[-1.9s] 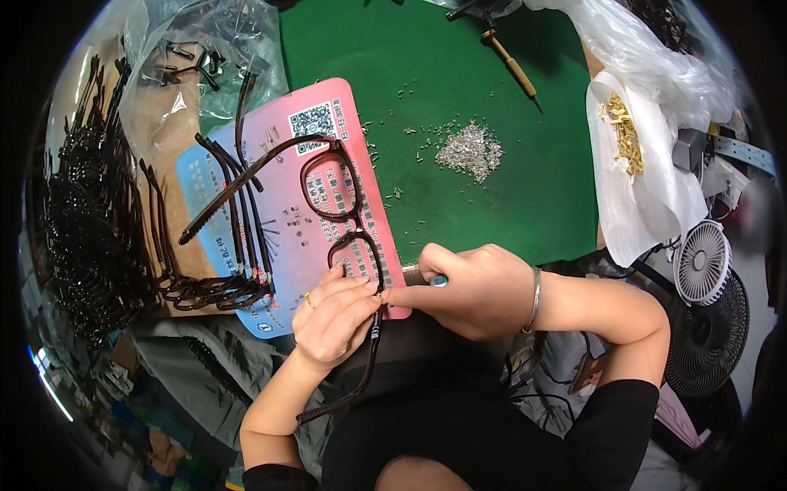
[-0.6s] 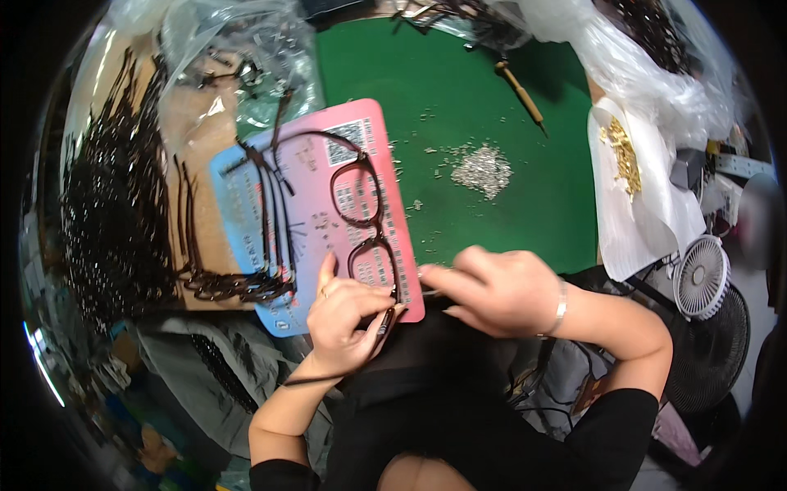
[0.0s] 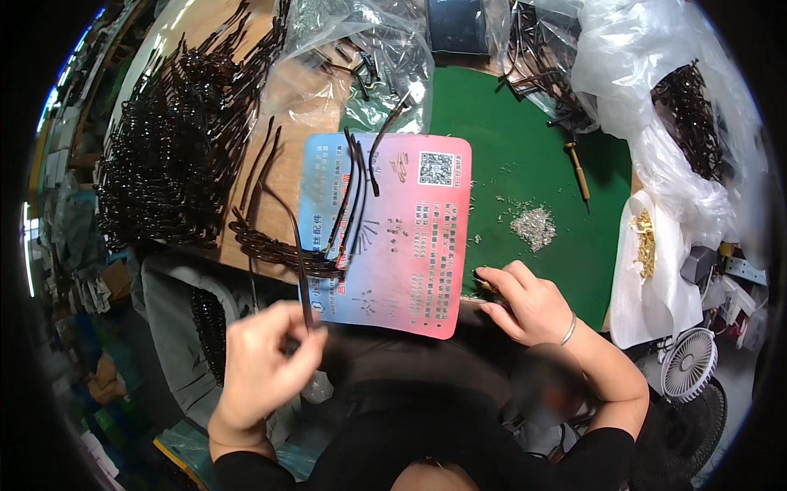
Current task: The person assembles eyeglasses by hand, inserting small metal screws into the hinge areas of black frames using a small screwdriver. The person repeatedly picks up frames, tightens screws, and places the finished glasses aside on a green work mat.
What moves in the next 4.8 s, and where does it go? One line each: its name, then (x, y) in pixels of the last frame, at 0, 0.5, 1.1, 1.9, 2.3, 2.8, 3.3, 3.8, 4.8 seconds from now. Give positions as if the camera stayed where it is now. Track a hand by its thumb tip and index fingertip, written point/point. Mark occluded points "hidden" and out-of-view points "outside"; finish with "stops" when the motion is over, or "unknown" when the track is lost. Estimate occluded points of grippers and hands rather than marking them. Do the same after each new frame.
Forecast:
electric screwdriver with brass tip: (487, 290) (511, 288) (637, 223) (552, 308) (515, 295) (499, 312) (549, 282) (546, 281) (481, 302)
dark eyeglass temple arm: (380, 137) (387, 106) (366, 141) (475, 323) (468, 329) (454, 345) (448, 298) (440, 290) (451, 288)
left hand: (323, 331)/(315, 319) (385, 134)/(381, 113) (392, 191)/(399, 169) (473, 323)/(492, 305) (470, 333)/(482, 317) (462, 340)/(480, 322) (452, 293)/(460, 276) (441, 293)/(451, 276) (452, 288)/(457, 269)
right hand: (488, 304)/(485, 273) (506, 310)/(506, 274) (632, 225)/(634, 232) (536, 318)/(538, 313) (492, 320)/(492, 306) (469, 338)/(491, 298) (534, 292)/(535, 258) (532, 292)/(531, 255) (476, 310)/(466, 288)

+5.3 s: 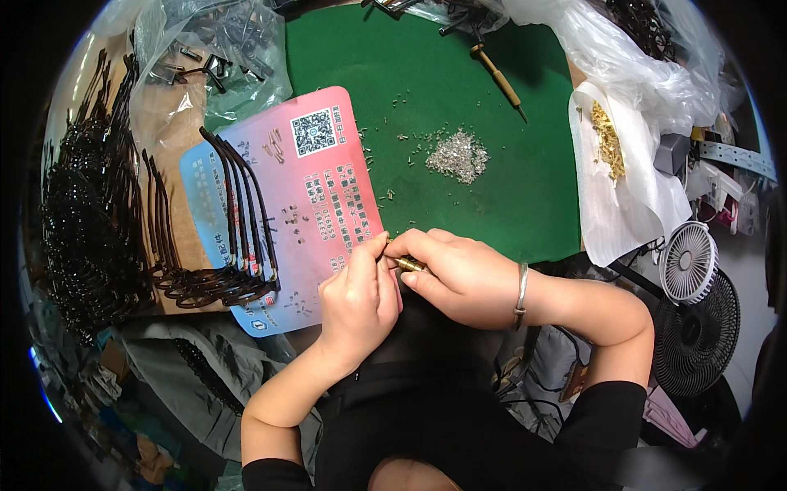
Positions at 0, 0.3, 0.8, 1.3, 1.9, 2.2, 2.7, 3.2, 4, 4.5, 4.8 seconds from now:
electric screwdriver with brass tip: (413, 265) (437, 266) (442, 243) (576, 154) (601, 119) (467, 269) (462, 275) (446, 270) (495, 226) (433, 266) (416, 269)
dark eyeglass temple arm: (385, 255) (372, 244) outside (315, 76) (253, 314) (388, 310) (376, 308) (388, 332) (361, 277) (370, 278) (383, 282)
dark eyeglass temple arm: hidden hidden outside (357, 51) (270, 297) (409, 296) (412, 305) (408, 318) (379, 252) stops
left hand: (380, 256)/(382, 234) (366, 247)/(366, 220) (400, 3)/outside (374, 81)/(372, 47) (299, 294)/(295, 272) (408, 306)/(422, 274) (410, 315)/(430, 302) (410, 324)/(432, 296) (370, 269)/(381, 239) (375, 267)/(380, 230) (383, 266)/(381, 227)
right hand: (408, 273)/(394, 255) (427, 282)/(410, 246) (446, 256)/(431, 224) (564, 155)/(564, 135) (581, 128)/(582, 121) (443, 289)/(446, 270) (433, 302)/(432, 286) (422, 319)/(426, 261) (485, 242)/(466, 206) (449, 276)/(429, 247) (421, 285)/(407, 261)

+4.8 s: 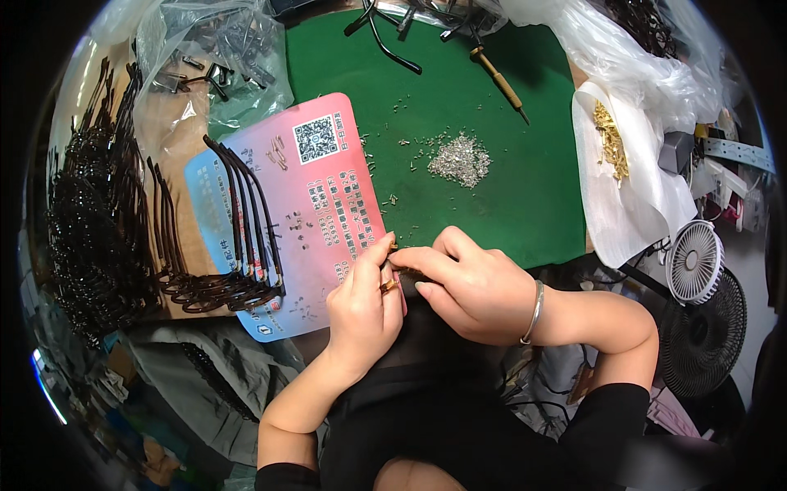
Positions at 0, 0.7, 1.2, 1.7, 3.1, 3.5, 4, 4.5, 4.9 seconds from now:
electric screwdriver with brass tip: (421, 275) (416, 267) (449, 249) (566, 27) (588, 84) (456, 309) (431, 235) (456, 233) (450, 230)
dark eyeglass temple arm: (387, 287) (388, 282) (354, 259) (350, 330) (367, 313) (354, 313) (385, 293) (391, 304) (391, 305)
dark eyeglass temple arm: (387, 258) (389, 251) (356, 229) (363, 309) (293, 269) (261, 270) (296, 282) (322, 314) (330, 318)
brown eyeglass frame front: hidden hidden hidden hidden (583, 61) (391, 266) (379, 281) (373, 325) (375, 324)
left hand: (388, 271)/(386, 233) (386, 268)/(385, 232) (358, 249)/(353, 203) (333, 283)/(335, 218) (343, 256)/(338, 247) (329, 246)/(320, 236) (351, 239)/(353, 231) (343, 274)/(354, 253) (346, 278)/(358, 251)
right hand: (425, 290)/(412, 266) (412, 275)/(398, 258) (434, 270)/(418, 233) (543, 22)/(555, 24) (585, 97)/(595, 81) (449, 332)/(427, 320) (433, 261)/(410, 214) (458, 252)/(440, 213) (441, 244)/(416, 213)

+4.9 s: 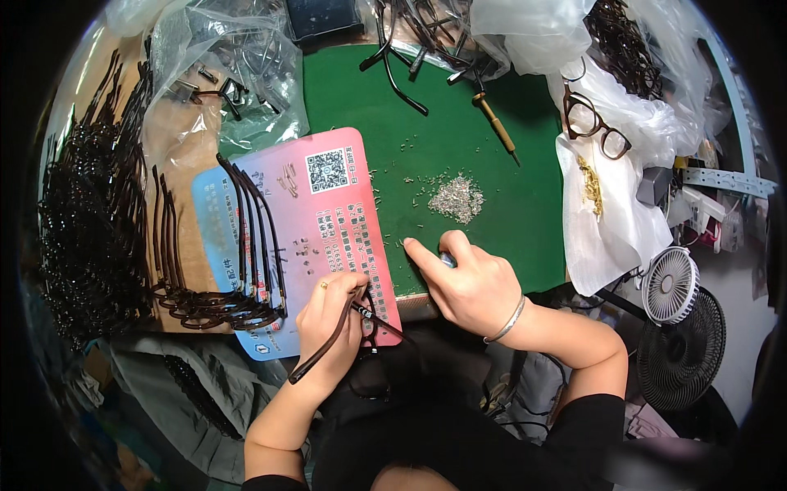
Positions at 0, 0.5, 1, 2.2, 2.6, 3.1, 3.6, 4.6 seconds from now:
electric screwdriver with brass tip: (445, 260) (444, 268) (424, 287) (410, 278) (425, 266) (443, 261) (441, 259) (426, 315)
dark eyeglass temple arm: (389, 328) (391, 327) (384, 327) (389, 323) (383, 266) (305, 403) (352, 390) (353, 391)
dark eyeglass temple arm: (330, 339) (323, 327) (304, 307) (306, 284) (281, 262) (278, 221) (267, 203) (276, 196)
brown eyeglass frame front: (373, 345) (372, 349) (368, 351) (372, 349) (360, 283) (357, 269) (348, 253) (361, 256)
left hand: (345, 301)/(360, 277) (352, 296)/(369, 276) (342, 294)/(365, 274) (353, 285)/(363, 272) (313, 243)/(327, 207) (354, 332)/(355, 323) (368, 330)/(372, 321) (366, 323)/(369, 323)
right hand: (436, 273)/(415, 244) (433, 293)/(404, 261) (413, 310)/(388, 287) (411, 293)/(392, 271) (415, 288)/(398, 254) (435, 274)/(412, 246) (435, 272)/(407, 241) (421, 334)/(395, 322)

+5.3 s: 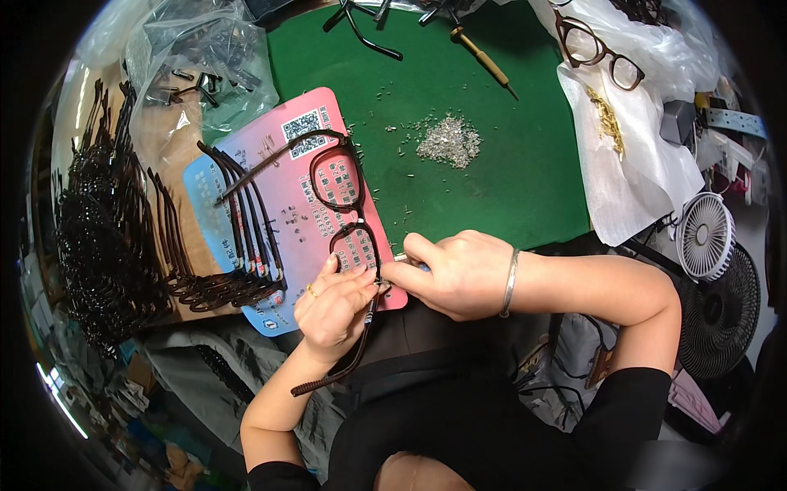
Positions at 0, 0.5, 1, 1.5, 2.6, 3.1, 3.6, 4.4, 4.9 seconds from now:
electric screwdriver with brass tip: (416, 264) (417, 251) (421, 237) (410, 241) (496, 218) (587, 97) (623, 140) (460, 271) (445, 250)
stack of assembled eyeglasses: (225, 290) (225, 290) (198, 299) (179, 318) hidden hidden hidden hidden hidden
brown eyeglass frame front: (360, 215) (302, 292) hidden hidden hidden hidden hidden hidden hidden
dark eyeglass temple arm: hidden hidden hidden hidden (195, 97) (170, 217) (280, 267) (409, 297) (424, 300)
left hand: (376, 286)/(369, 290) (266, 388)/(240, 389) (270, 310)/(249, 300) (157, 335)/(147, 319) (189, 116)/(177, 107) (179, 213)/(178, 192) (276, 272)/(262, 223) (401, 308)/(422, 286) (418, 309)/(438, 290)
right hand: (421, 285)/(396, 271) (426, 265)/(403, 234) (438, 258)/(415, 228) (425, 257)/(398, 226) (499, 227)/(484, 201) (587, 106)/(594, 108) (591, 148)/(589, 147) (437, 289)/(439, 273) (432, 301)/(424, 273)

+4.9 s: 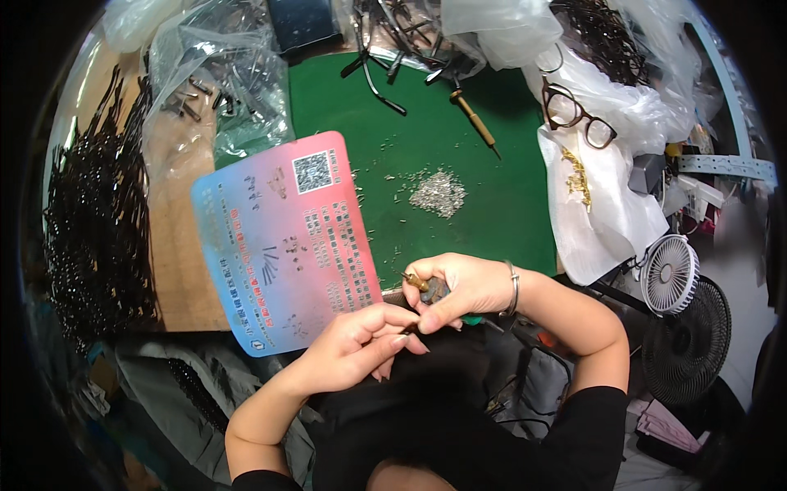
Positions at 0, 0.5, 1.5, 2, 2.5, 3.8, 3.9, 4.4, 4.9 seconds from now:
electric screwdriver with brass tip: (428, 287) (448, 256) (465, 249) (468, 246) (467, 242) (403, 278) (401, 278) (407, 284) (435, 259)
dark eyeglass temple arm: (407, 329) (369, 280) (375, 276) (374, 277) hidden (376, 267) (376, 267) (368, 264) (332, 59)
dark eyeglass temple arm: (373, 90) (373, 90) (373, 90) (373, 90) (373, 90) (373, 90) (373, 90) (373, 90) (354, 37)
left hand: (402, 336)/(419, 322) (363, 289)/(371, 265) (370, 283)/(377, 260) (373, 283)/(378, 260) unknown
right hand: (416, 330)/(407, 307) (431, 284)/(435, 222) (457, 263)/(439, 227) (454, 258)/(442, 225) (453, 254)/(443, 218) (404, 289)/(386, 270) (403, 289)/(386, 271) (408, 297)/(395, 267) (432, 276)/(424, 245)

